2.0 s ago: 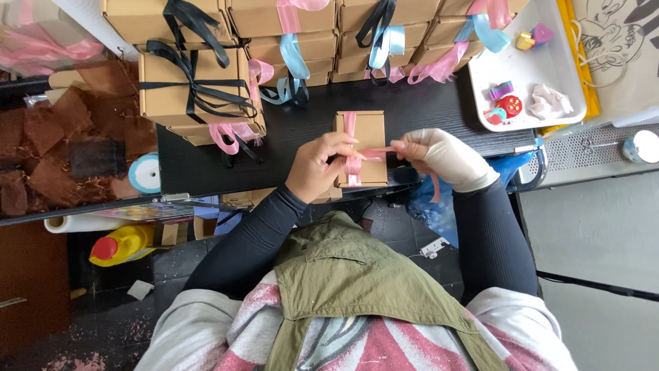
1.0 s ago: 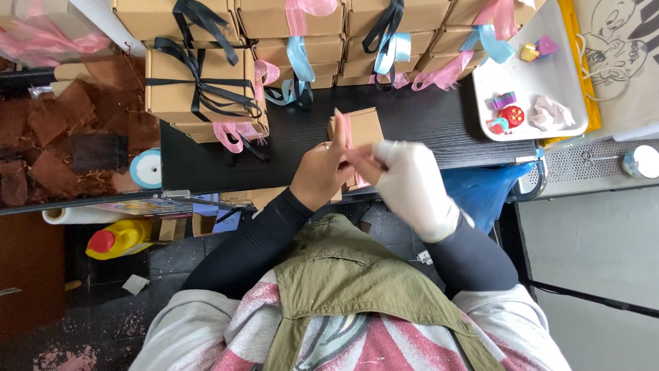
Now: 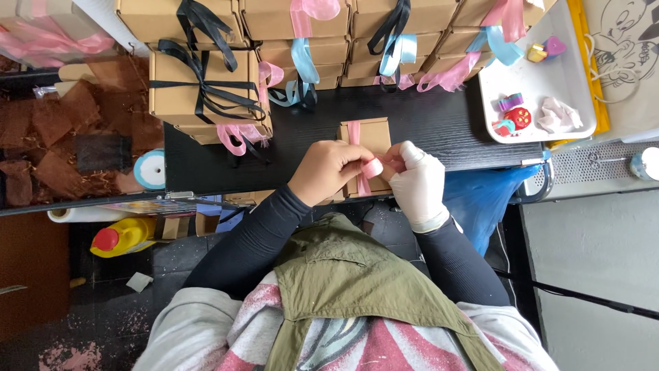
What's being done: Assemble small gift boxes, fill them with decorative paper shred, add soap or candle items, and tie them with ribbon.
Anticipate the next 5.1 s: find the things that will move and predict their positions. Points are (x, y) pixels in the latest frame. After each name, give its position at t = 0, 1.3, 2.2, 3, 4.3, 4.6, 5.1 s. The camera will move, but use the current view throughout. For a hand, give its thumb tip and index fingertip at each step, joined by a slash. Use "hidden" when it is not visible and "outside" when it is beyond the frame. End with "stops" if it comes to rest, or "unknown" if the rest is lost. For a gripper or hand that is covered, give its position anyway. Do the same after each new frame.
closed cardboard gift box: (367, 155) (367, 155) (367, 155) (341, 173) (154, 88) stops
pink satin ribbon: (368, 167) (368, 162) (371, 165) (342, 191) (160, 86) stops
left hand: (368, 169)/(373, 160) (328, 166)/(310, 158) (330, 169)/(319, 156) (362, 227)/(334, 159) (261, 215)/(228, 225) (271, 200)/(247, 191) (254, 195)/(246, 212)
right hand: (368, 164)/(389, 159) (402, 149)/(411, 158) (452, 141)/(441, 143) (427, 162)/(411, 136) (423, 170)/(410, 177) (435, 188)/(424, 199) (432, 202)/(417, 206)

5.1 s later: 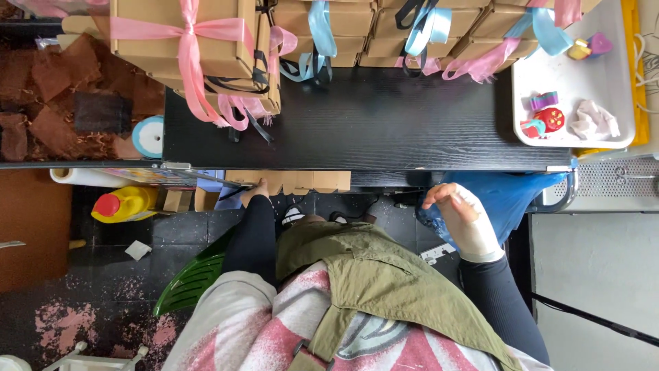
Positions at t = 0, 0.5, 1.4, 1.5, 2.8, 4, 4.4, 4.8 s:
open cardboard box with hinged lid: hidden hidden (370, 201) (384, 190) (387, 87) stops
bunch of blue and silver paper shred: hidden hidden hidden hidden hidden hidden (406, 192) (456, 188)
blue plastic bag: (505, 204) (505, 204) (505, 204) (505, 204) (474, 198) (473, 194) (480, 192) (486, 189)
left hand: (264, 177)/(255, 193) (255, 170)/(255, 173) (331, 222)/(322, 217) (355, 235)/(355, 213) (382, 218)/(387, 209) (395, 200)/(395, 188) (400, 204)/(399, 179) (394, 200)/(389, 191)
right hand: (454, 195)/(437, 198) (414, 198)/(407, 208) (437, 189)/(428, 176) (451, 182)/(447, 168) (452, 186)/(446, 188) (420, 205)/(418, 206) (397, 199)/(402, 190) (450, 184)/(447, 179)

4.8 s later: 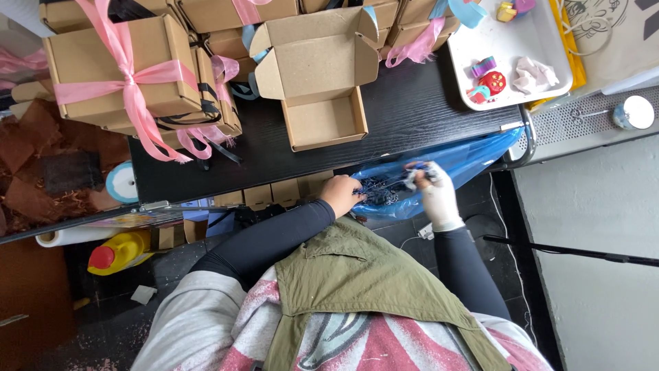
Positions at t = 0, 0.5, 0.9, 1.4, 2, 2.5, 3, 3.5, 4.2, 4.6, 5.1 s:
bunch of blue and silver paper shred: (418, 175) (392, 177) (390, 191) (407, 188) (378, 179) (336, 186) (341, 178) (336, 124) (329, 131) (328, 123) (326, 124)
blue plastic bag: (443, 173) (447, 172) (445, 172) (444, 168) (466, 178) stops
left hand: (365, 198)/(360, 189) (377, 211)/(376, 193) (373, 199)/(372, 192) (365, 200)/(365, 194) (361, 166)/(383, 172) (314, 141)/(349, 128) (320, 161)/(338, 162) (344, 135)/(334, 94) (326, 163)/(297, 147) (330, 149)/(307, 139) (328, 159)/(300, 136)
right hand: (411, 173)/(409, 168) (411, 169)/(397, 167) (379, 197)/(384, 183) (414, 171)/(416, 180) (364, 179)/(375, 163) (322, 202)/(325, 187) (339, 172)/(338, 140) (351, 167)/(357, 139) (334, 169)/(343, 140) (329, 169)/(331, 133) (332, 165)/(343, 131)

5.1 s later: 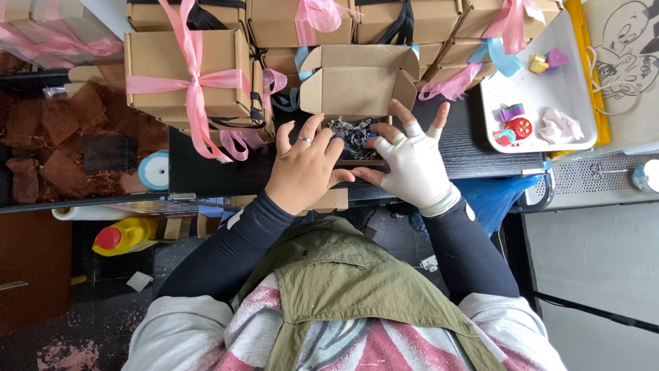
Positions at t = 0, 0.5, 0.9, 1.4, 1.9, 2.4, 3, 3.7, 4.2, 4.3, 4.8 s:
open cardboard box with hinged lid: (357, 111) (360, 115) (371, 115) stops
bunch of blue and silver paper shred: (352, 138) (355, 139) (370, 142) stops
white wiping cloth: (560, 126) (560, 126) (560, 126) (565, 128) (587, 96) hidden hidden (428, 194) (421, 159) (417, 150) (394, 171)
purple heart-shaped soap: (556, 59) (556, 59) (556, 59) (556, 59) (556, 59) (565, 83) (570, 115) (392, 194) (361, 169) (358, 164) (364, 176)
small yellow soap: (539, 64) (539, 64) (539, 64) (539, 64) (539, 64) (560, 81) (537, 111) stops
left hand: (357, 173)/(332, 147) (351, 175)/(334, 156) (334, 170)/(341, 161) (345, 173)/(353, 163) (361, 172)/(364, 161) (361, 174)/(361, 160) (359, 173)/(357, 151) (388, 203)/(400, 171) (349, 174)/(364, 160) (350, 170)/(363, 157) (378, 187)/(359, 163)
right hand: (358, 178)/(372, 148) (362, 172)/(383, 159) (380, 162)/(386, 162) (564, 141)/(590, 116) (591, 80)/(580, 66) (537, 84)/(548, 80) (553, 125)/(566, 106) (399, 222)/(398, 172) (420, 164)/(427, 150) (410, 160)/(419, 147) (380, 184)/(391, 151)

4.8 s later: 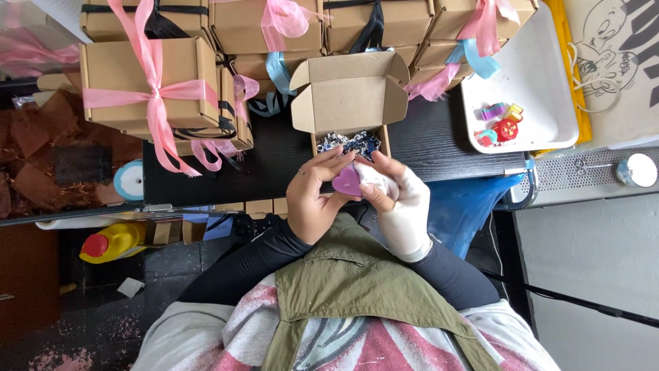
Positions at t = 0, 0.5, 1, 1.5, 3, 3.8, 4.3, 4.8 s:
white wiping cloth: (375, 177) (379, 174) (389, 203) (377, 201) (538, 122) stops
purple heart-shaped soap: (348, 181) (362, 194) (373, 212) (353, 199) (300, 163) stops
black organza pouch: (82, 163) (82, 163) (82, 163) (82, 163) (92, 166) (102, 163) (76, 140) (318, 215)
left hand: (362, 192)/(341, 169) (365, 206)/(360, 172) (372, 235)/(377, 194) (368, 224)/(359, 184) (83, 163)/(73, 166) (128, 171)/(107, 153) (58, 174)/(17, 163) (314, 212)/(296, 184)
right hand: (364, 188)/(374, 155) (393, 177)/(384, 153) (387, 220)/(355, 183) (368, 203)/(371, 222) (428, 136)/(426, 134) (427, 135)/(424, 133) (430, 137)/(427, 137) (328, 248)/(337, 180)

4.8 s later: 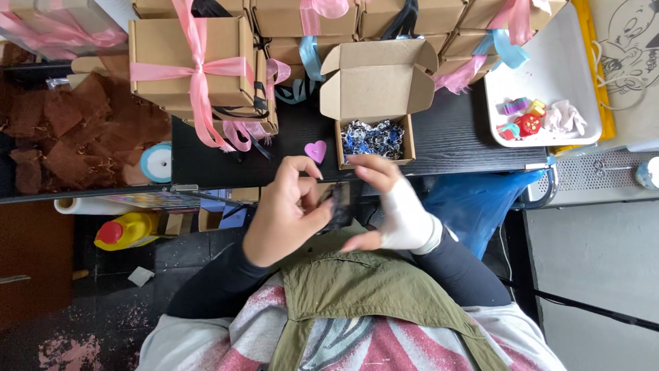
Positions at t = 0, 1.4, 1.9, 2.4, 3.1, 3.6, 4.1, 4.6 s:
purple heart-shaped soap: (315, 151) (315, 151) (320, 160) (354, 192) (347, 192) (341, 187) (341, 190) (337, 208)
black organza pouch: (338, 204) (308, 200) (281, 202) (316, 193) (339, 194) (338, 192) (341, 194) (347, 204)
left hand: (331, 202)/(314, 174) (333, 212)/(325, 189) (295, 195)/(282, 174) (319, 197)/(316, 169) (366, 210)/(342, 184) (360, 207)/(343, 181) (365, 209)/(349, 180) (336, 181)/(357, 184)
right hand: (343, 239)/(359, 170) (340, 162)/(333, 136) (322, 170)/(312, 146) (345, 216)/(354, 177) (336, 222)/(350, 177) (340, 217)/(353, 196) (344, 210)/(355, 197) (358, 204)/(371, 193)

